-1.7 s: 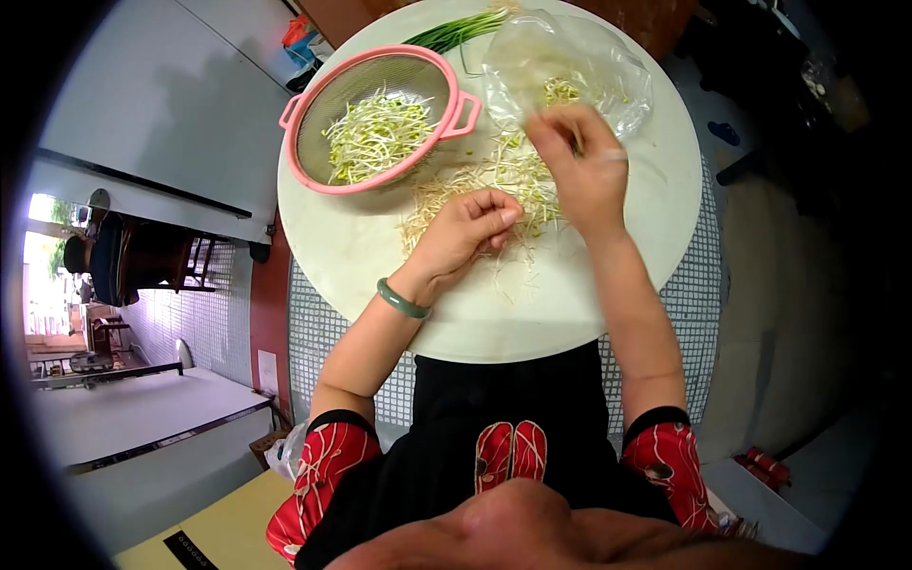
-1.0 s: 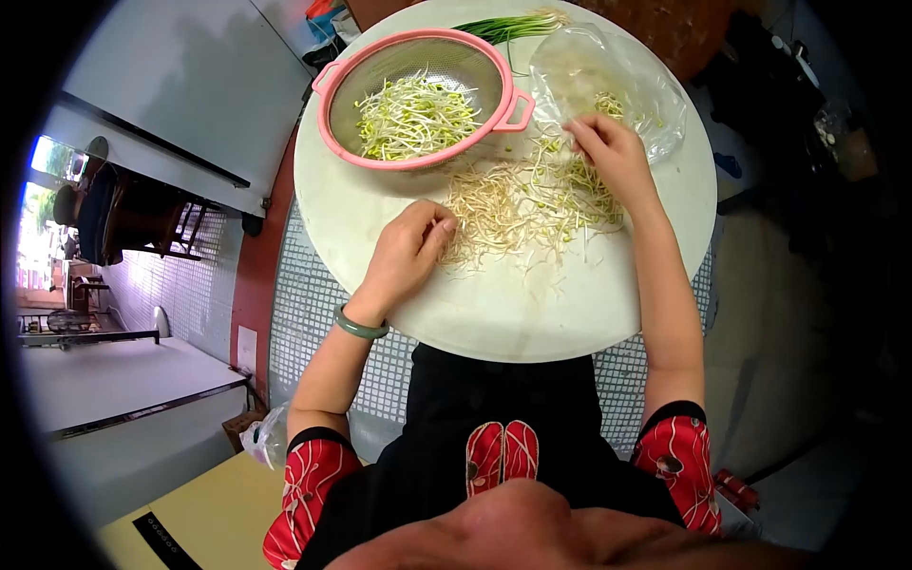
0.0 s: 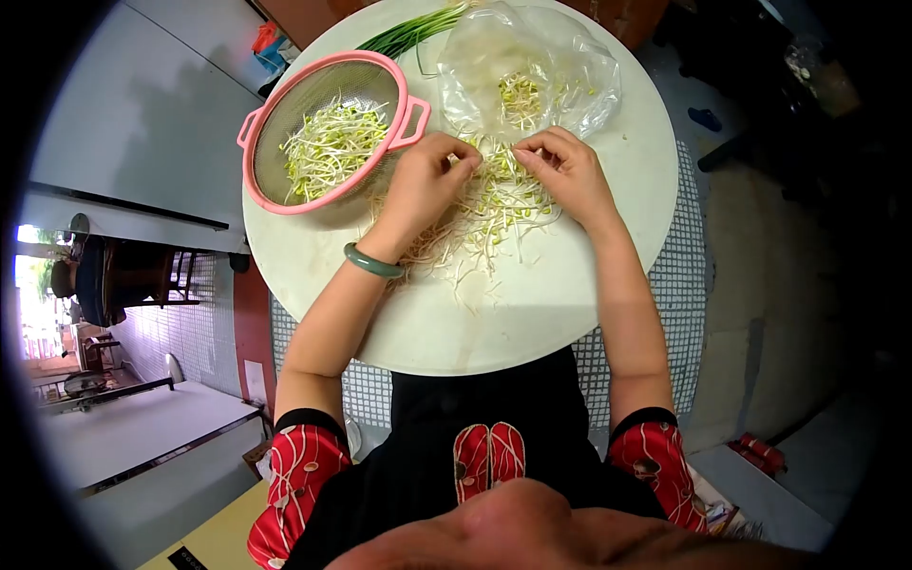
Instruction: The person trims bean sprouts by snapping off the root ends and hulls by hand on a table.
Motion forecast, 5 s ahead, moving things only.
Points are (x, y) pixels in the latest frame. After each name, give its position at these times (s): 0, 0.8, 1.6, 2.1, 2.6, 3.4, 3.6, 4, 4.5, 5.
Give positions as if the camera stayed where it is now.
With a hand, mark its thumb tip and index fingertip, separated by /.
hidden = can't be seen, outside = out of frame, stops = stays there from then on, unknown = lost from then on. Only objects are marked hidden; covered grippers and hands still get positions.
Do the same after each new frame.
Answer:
bean sprout: hidden (506, 157) (494, 176) (493, 173) (553, 165) hidden hidden hidden hidden hidden
bean sprout: hidden hidden hidden hidden hidden hidden (499, 173) (550, 148) (550, 174) (547, 175)
left hand: (475, 160)/(472, 157) (486, 184)/(481, 169) (477, 186)/(477, 183) (464, 188)/(465, 186) (463, 215)/(465, 204) (505, 194)/(505, 185) (486, 178)/(486, 173) (473, 175)/(485, 155) (495, 169)/(512, 143) (472, 150)/(473, 142)
right hand: (519, 156)/(523, 151) (514, 155)/(516, 158) (507, 171)/(507, 162) (518, 168)/(520, 161) (544, 138)/(532, 137) (537, 148)/(523, 145) (518, 174)/(510, 176) (552, 133)/(532, 146) (521, 175)/(510, 193) (521, 170)/(509, 187)

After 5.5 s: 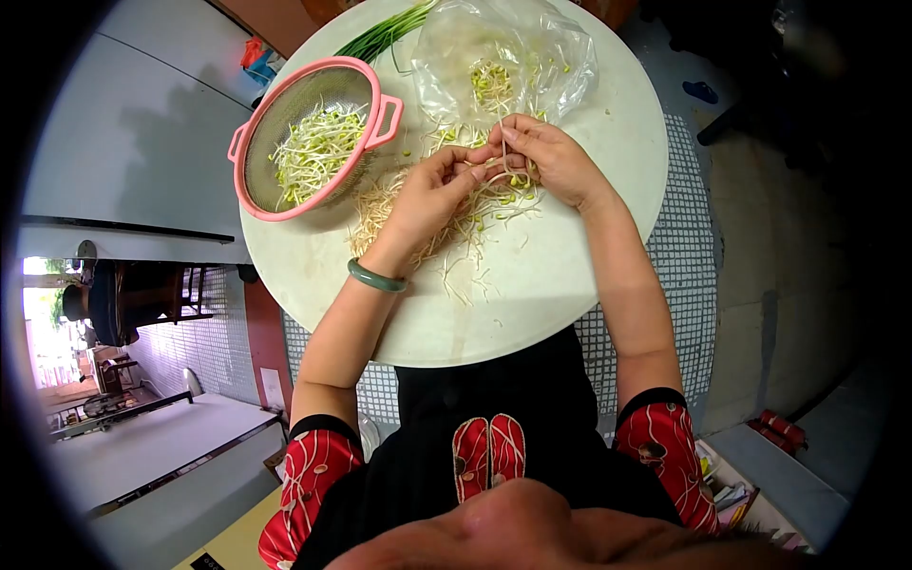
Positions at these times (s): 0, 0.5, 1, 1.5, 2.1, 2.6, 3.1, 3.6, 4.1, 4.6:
bean sprout: (504, 148) (504, 149) (502, 147) (497, 166) (540, 115) (536, 115) (506, 142) (522, 120) (532, 113) hidden
bean sprout: hidden hidden hidden hidden hidden hidden (485, 166) (504, 141) (533, 141) hidden
left hand: (481, 168)/(488, 160) (480, 175)/(480, 176) (481, 183)/(492, 181) (477, 185)/(488, 192) (417, 217)/(430, 204) (448, 192)/(443, 184) (468, 171)/(476, 169) (453, 179)/(459, 175) (440, 181)/(443, 169) (444, 160)/(438, 157)
right hand: (506, 128)/(490, 140) (499, 136)/(487, 146) (498, 139)/(488, 148) (481, 163)/(484, 165) (529, 117)/(511, 123) (518, 121)/(512, 131) (480, 144)/(477, 146) (507, 117)/(496, 120) (522, 114)/(510, 111) (469, 172)/(466, 171)

